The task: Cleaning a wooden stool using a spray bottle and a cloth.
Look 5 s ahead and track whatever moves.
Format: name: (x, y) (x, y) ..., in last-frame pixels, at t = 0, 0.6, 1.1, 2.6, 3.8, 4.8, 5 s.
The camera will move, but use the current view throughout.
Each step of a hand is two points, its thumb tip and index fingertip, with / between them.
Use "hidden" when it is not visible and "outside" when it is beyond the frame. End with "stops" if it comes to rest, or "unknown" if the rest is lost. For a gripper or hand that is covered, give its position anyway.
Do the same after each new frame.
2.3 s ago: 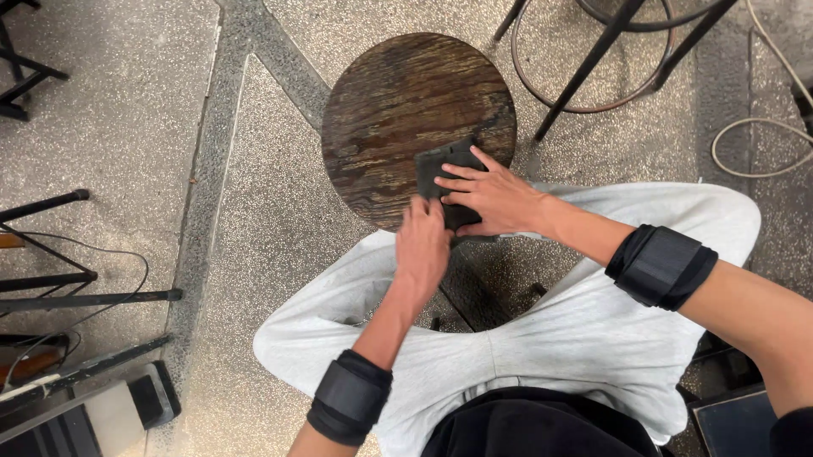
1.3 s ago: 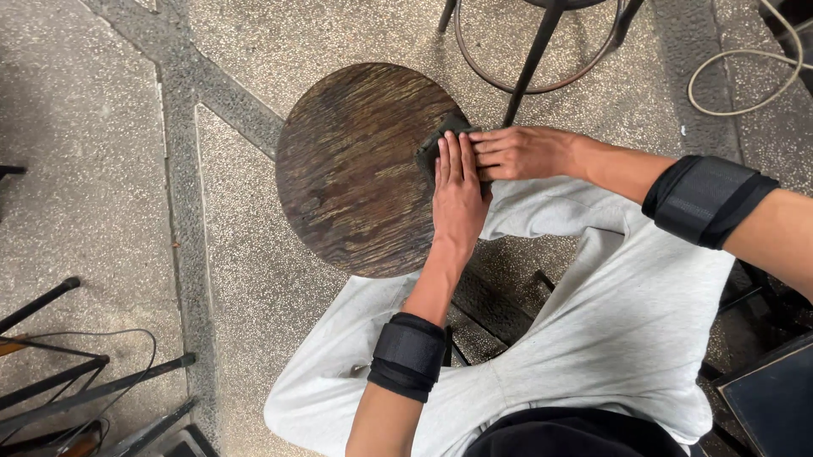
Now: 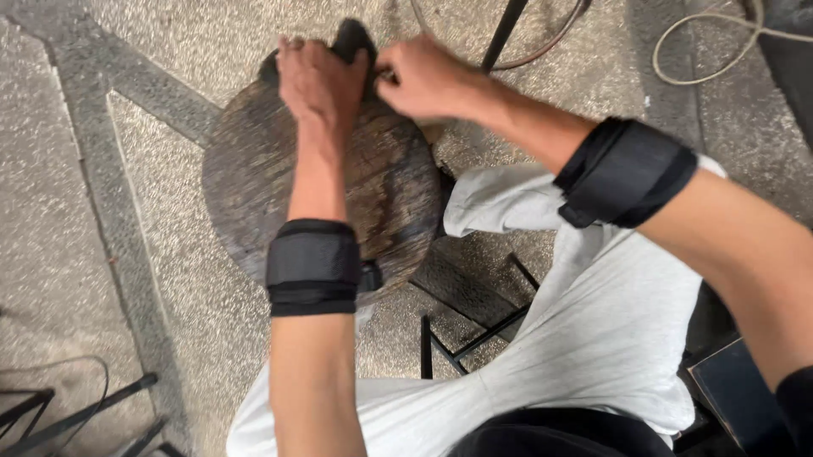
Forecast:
dark gray cloth: (333, 61) (235, 132) (282, 233) (410, 293) (430, 263) (405, 152) (399, 127)
left hand: (362, 54)/(325, 55) (216, 140)/(212, 139) (261, 251)/(275, 256) (418, 346)/(404, 330) (448, 255)/(405, 223) (419, 119)/(416, 75) (414, 92)/(410, 46)
right hand: (381, 85)/(378, 65) (243, 118)/(248, 101) (242, 224)/(248, 208) (455, 295)/(435, 308) (466, 270)/(473, 246) (388, 185)/(400, 131) (378, 157)/(392, 101)

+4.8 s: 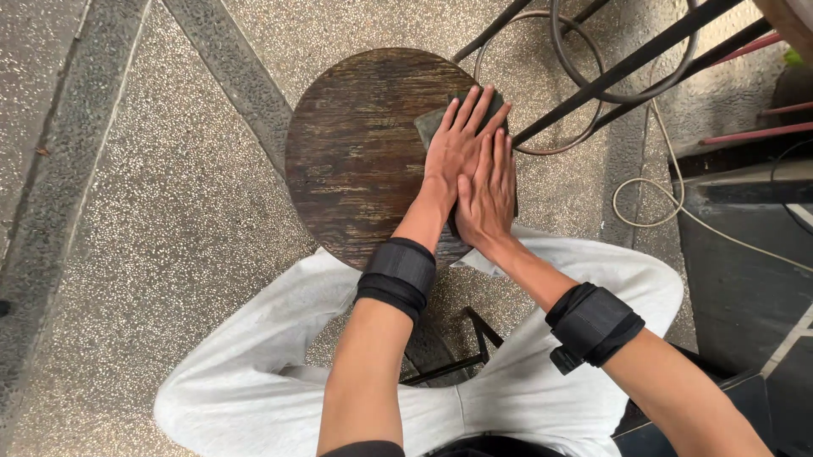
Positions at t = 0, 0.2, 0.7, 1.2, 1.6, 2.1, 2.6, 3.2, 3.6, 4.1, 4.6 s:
dark gray cloth: (467, 159) (470, 137) (478, 84) (459, 127) (456, 180) (458, 148) (463, 153) stops
left hand: (492, 137)/(509, 99) (495, 113)/(511, 76) (498, 52)/(491, 45) (483, 105)/(489, 78) (469, 183)/(480, 143) (463, 155)/(447, 174) (442, 172)/(509, 204) (475, 236)/(510, 226) (418, 215)/(450, 225) (431, 197)/(469, 237) (475, 167)/(463, 130)
right hand: (463, 174)/(490, 134) (465, 147)/(494, 107) (473, 77)/(502, 36) (458, 146)/(492, 103) (445, 233)/(473, 190) (464, 150)/(465, 158) (520, 169)/(471, 193) (472, 210)/(468, 240) (496, 213)/(471, 238) (492, 214)/(436, 237) (482, 179)/(484, 140)

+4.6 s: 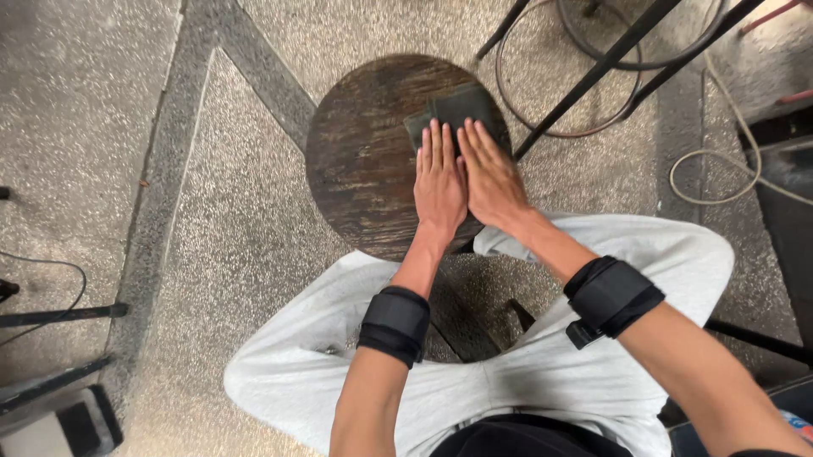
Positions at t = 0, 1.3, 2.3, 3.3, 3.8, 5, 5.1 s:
dark gray cloth: (460, 146) (457, 77) (434, 193) (392, 91) hidden (403, 205) (397, 199)
left hand: (459, 156)/(445, 124) (457, 65)/(452, 40) (431, 208)/(413, 179) (373, 75)/(362, 41) unknown
right hand: (464, 165)/(462, 130) (463, 81)/(464, 53) (432, 216)/(427, 181) (378, 85)/(373, 42) unknown

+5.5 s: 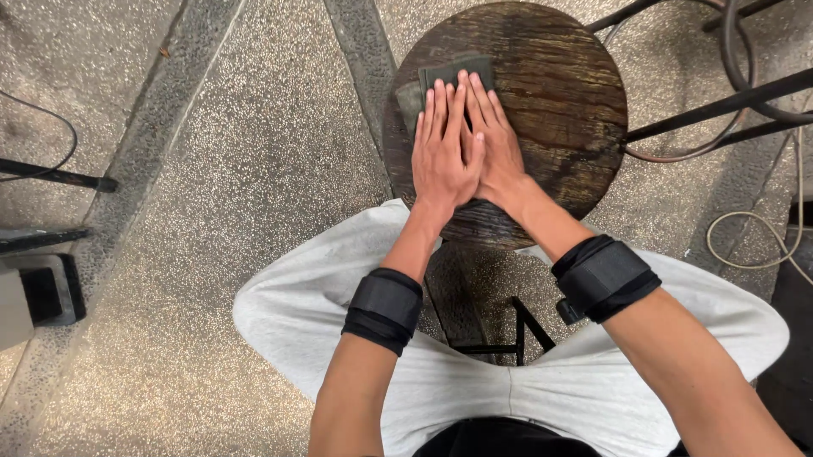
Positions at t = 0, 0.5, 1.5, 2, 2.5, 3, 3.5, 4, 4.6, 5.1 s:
dark gray cloth: (455, 114) (428, 57) (412, 155) (421, 198) (400, 130) (380, 67) (386, 71) (413, 116) (444, 215) (462, 229)
left hand: (480, 134)/(459, 85) (447, 47)/outside (432, 177)/(409, 135) (471, 214)/(439, 163) (443, 138)/(414, 87) (419, 60)/(392, 10) (412, 57)/(397, 20) (449, 142)/(431, 93) (490, 237)/(489, 191) (492, 228)/(511, 186)
right hand: (442, 145)/(451, 86) (413, 64)/(418, 4) (408, 189)/(403, 131) (411, 244)/(410, 181) unknown

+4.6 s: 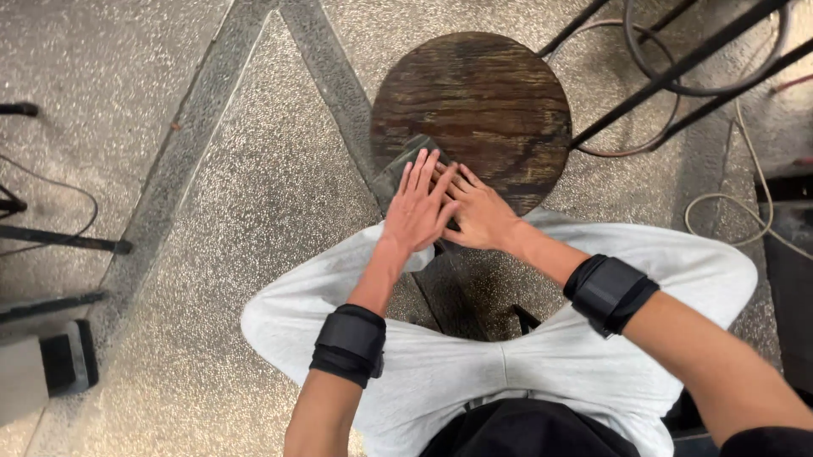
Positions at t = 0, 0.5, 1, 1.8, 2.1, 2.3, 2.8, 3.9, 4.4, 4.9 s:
dark gray cloth: (417, 188) (434, 197) (456, 188) (435, 130) (427, 106) (421, 84) (420, 69) (444, 163) (485, 99) (497, 67)
left hand: (459, 201)/(452, 162) (460, 194)/(467, 153) (467, 162)/(460, 124) (428, 98)/(400, 72) (421, 73)/(393, 46) (414, 53)/(392, 24) (414, 44)/(399, 25) (455, 153)/(423, 124) (505, 86)/(482, 47) (526, 49)/(504, 20)
right hand: (437, 226)/(427, 173) (463, 241)/(461, 193) (452, 223)/(472, 166) (448, 161)/(434, 96) (435, 137)/(424, 72) (425, 112)/(417, 46) (416, 98)/(414, 35) (559, 404)/(564, 400) unknown

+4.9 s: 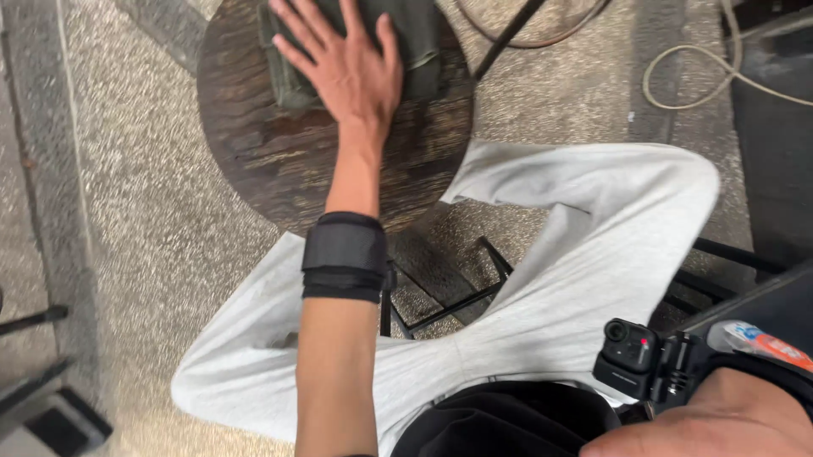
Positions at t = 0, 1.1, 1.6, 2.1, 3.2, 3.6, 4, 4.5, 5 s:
dark gray cloth: (353, 48) (390, 127) (359, 6) (368, 20) (441, 179) (407, 214) (408, 240) (410, 216) (374, 215)
left hand: (381, 16)/outside (395, 112)/(356, 74) outside (391, 1)/outside (464, 206)/(464, 180) (435, 248)/(442, 229) (426, 305)/(423, 293) (406, 220)/(427, 223) (351, 219)/(351, 216)
right hand: (742, 372)/(740, 358) (396, 143)/(406, 84) (363, 11)/outside (374, 13)/outside (460, 200)/(463, 208) (463, 225)/(421, 207) (457, 231)/(427, 209) (439, 231)/(411, 219) (379, 253)/(340, 210)

